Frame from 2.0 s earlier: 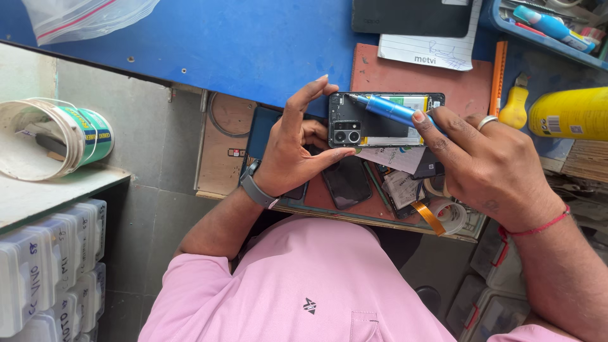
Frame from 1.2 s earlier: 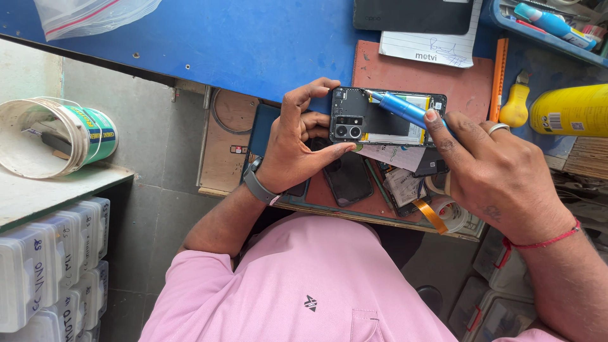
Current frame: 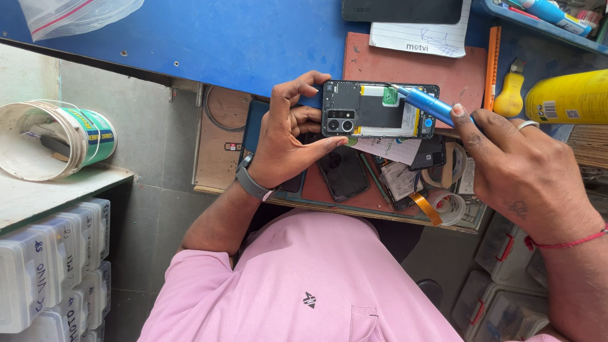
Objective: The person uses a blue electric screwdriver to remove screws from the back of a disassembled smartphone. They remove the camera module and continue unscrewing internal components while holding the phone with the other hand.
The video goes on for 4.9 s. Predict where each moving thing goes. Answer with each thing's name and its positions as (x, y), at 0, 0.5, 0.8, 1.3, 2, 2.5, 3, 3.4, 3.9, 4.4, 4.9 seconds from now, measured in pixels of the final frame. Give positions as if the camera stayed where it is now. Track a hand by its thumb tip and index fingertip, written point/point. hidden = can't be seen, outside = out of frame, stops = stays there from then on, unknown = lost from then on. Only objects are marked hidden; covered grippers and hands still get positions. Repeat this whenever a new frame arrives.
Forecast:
opened smartphone with exposed battery: (380, 109) (379, 109) (380, 112) (381, 114) (390, 128) (389, 129) (387, 128) (390, 131) (391, 128) stops
blue electric screwdriver: (441, 110) (458, 112) (470, 117) (484, 123) (465, 144) (462, 148) (472, 139) (478, 137) (467, 146) stops
left hand: (341, 138)/(312, 89) (341, 139)/(312, 90) (341, 141)/(313, 96) (343, 144)/(314, 98) (365, 166)/(334, 127) (365, 170)/(334, 131) (361, 168)/(329, 128) (362, 172)/(332, 131) (367, 169)/(334, 130) (364, 167)/(332, 128) (365, 165)/(330, 128)
right hand: (490, 150)/(458, 109) (508, 155)/(474, 112) (516, 157)/(487, 116) (526, 166)/(501, 123) (475, 194)/(479, 150) (469, 194)/(473, 151) (489, 180)/(484, 136) (502, 175)/(489, 133) (480, 187)/(483, 144) stops

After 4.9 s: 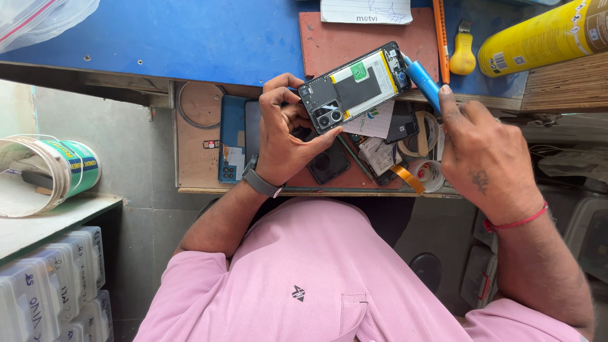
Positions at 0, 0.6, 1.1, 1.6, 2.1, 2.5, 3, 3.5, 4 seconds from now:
blue electric screwdriver: (433, 94) (435, 105) (433, 97) (431, 92) (431, 87) (456, 131) (416, 216) (411, 204) (416, 252)
left hand: (337, 129)/(296, 96) (341, 128)/(298, 92) (340, 128)/(297, 94) (340, 131)/(298, 97) (333, 121)/(291, 86) (340, 118)/(320, 80) (350, 202)/(347, 193) (375, 225)/(370, 215) (354, 202)/(349, 195)
right hand: (451, 130)/(445, 90) (447, 141)/(444, 103) (448, 134)/(445, 93) (454, 129)/(445, 86) (454, 128)/(444, 82) (461, 154)/(468, 127) (425, 238)/(424, 208) (382, 212)/(376, 217) (396, 221)/(400, 220)

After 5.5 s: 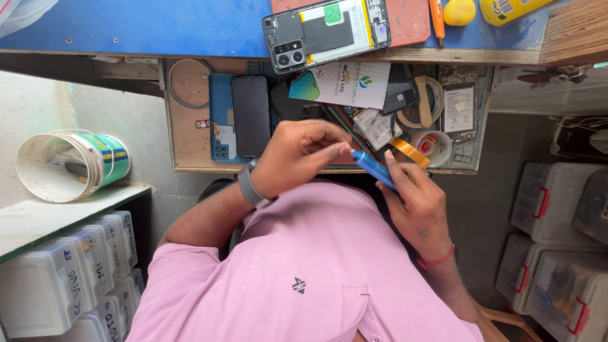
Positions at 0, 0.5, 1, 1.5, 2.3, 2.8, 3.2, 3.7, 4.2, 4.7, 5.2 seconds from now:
opened smartphone with exposed battery: (327, 32) (327, 32) (327, 32) (336, 32) (358, 78) (363, 78) (364, 78) (362, 75) (360, 76) stops
blue electric screwdriver: (379, 171) (402, 160) (413, 150) (419, 145) (402, 50) (409, 52) (423, 53) (442, 59) (435, 49) (422, 43) (411, 37)
left hand: (347, 147)/(352, 144) (335, 297)/(362, 285) (322, 276)/(343, 260) (308, 82)/(296, 5) (344, 110)/(360, 80) (346, 107)/(361, 79) (344, 107)/(361, 79) (353, 112)/(360, 78) (341, 108)/(360, 78) (363, 145)/(357, 79) (359, 147)/(355, 80)
right hand: (382, 183)/(389, 152) (386, 178)/(396, 151) (397, 167)/(409, 138) (417, 170)/(428, 127) (430, 97)/(414, 51) (433, 106)/(420, 53) (443, 102)/(435, 55) (469, 100)/(452, 54) (469, 85)/(447, 44) (457, 81)/(435, 40) (448, 75)/(422, 33)

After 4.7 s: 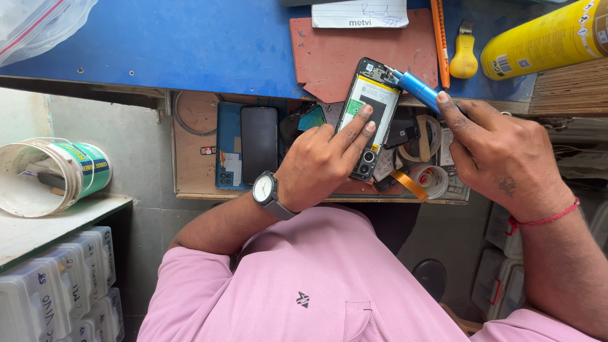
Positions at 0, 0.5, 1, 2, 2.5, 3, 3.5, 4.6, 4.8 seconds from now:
opened smartphone with exposed battery: (367, 118) (366, 118) (368, 119) (366, 118) (368, 117) (365, 119) (363, 118) (386, 204) (383, 220)
blue electric screwdriver: (429, 96) (420, 90) (411, 87) (435, 100) (422, 90) (429, 94) (410, 85) (445, 179) (439, 198)
left hand: (371, 182)/(369, 123) (367, 184)/(367, 123) (360, 163)/(369, 123) (353, 151)/(367, 120) (348, 146)/(369, 120) (348, 147)/(367, 119) (349, 148)/(365, 119) (373, 173)/(375, 131) (380, 172)/(382, 160)
right hand: (460, 132)/(442, 96) (451, 127)/(430, 88) (442, 119)/(421, 82) (461, 134)/(446, 97) (455, 126)/(437, 88) (456, 122)/(434, 85) (444, 122)/(421, 85) (397, 198)/(393, 166) (391, 216)/(388, 181)

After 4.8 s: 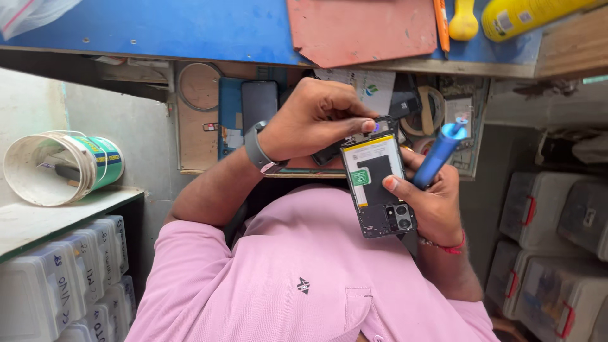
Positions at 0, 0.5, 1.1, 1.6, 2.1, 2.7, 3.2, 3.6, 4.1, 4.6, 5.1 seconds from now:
opened smartphone with exposed battery: (376, 178) (371, 186) (385, 180) (383, 185) (373, 197) (370, 211) (368, 200) (373, 194) (375, 187) (367, 190) (373, 186)
blue electric screwdriver: (436, 159) (420, 163) (450, 166) (444, 161) (411, 165) (407, 167) (412, 161) (426, 161) (428, 165) (409, 166) (425, 165)
left hand: (372, 130)/(375, 118) (353, 132)/(346, 122) (355, 141)/(351, 131) (348, 104)/(329, 102) (362, 149)/(364, 138) (339, 166)/(344, 152) (355, 150)/(350, 136) (349, 135)/(352, 121) (373, 136)/(371, 122) (362, 140)/(360, 133) (362, 132)/(361, 119)
right hand: (387, 179)/(384, 146) (381, 188)/(379, 153) (397, 184)/(399, 148) (395, 187)/(391, 150) (380, 193)/(373, 162) (377, 202)/(365, 171) (377, 193)/(367, 164) (386, 192)/(378, 161) (385, 190)/(382, 156) (374, 187)/(377, 152) (382, 189)/(380, 156)

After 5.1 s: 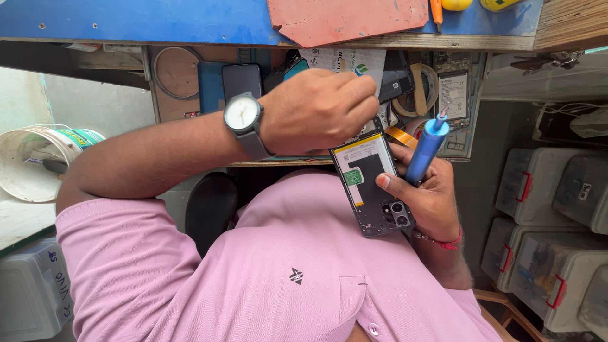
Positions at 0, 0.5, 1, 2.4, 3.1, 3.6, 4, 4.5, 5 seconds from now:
opened smartphone with exposed battery: (371, 178) (373, 177) (349, 25) (333, 0) outside outside outside outside (338, 3)
blue electric screwdriver: (425, 154) (430, 142) (466, 87) outside outside outside outside outside outside
left hand: (358, 120)/(356, 107) (363, 132)/(369, 118) (312, 33)/outside (321, 37)/outside (323, 46)/(346, 3) (322, 47)/(342, 7) (323, 49)/(340, 10) stops
right hand: (380, 180)/(378, 145) (387, 177)/(376, 144) (451, 108)/(460, 74) outside outside outside outside outside outside

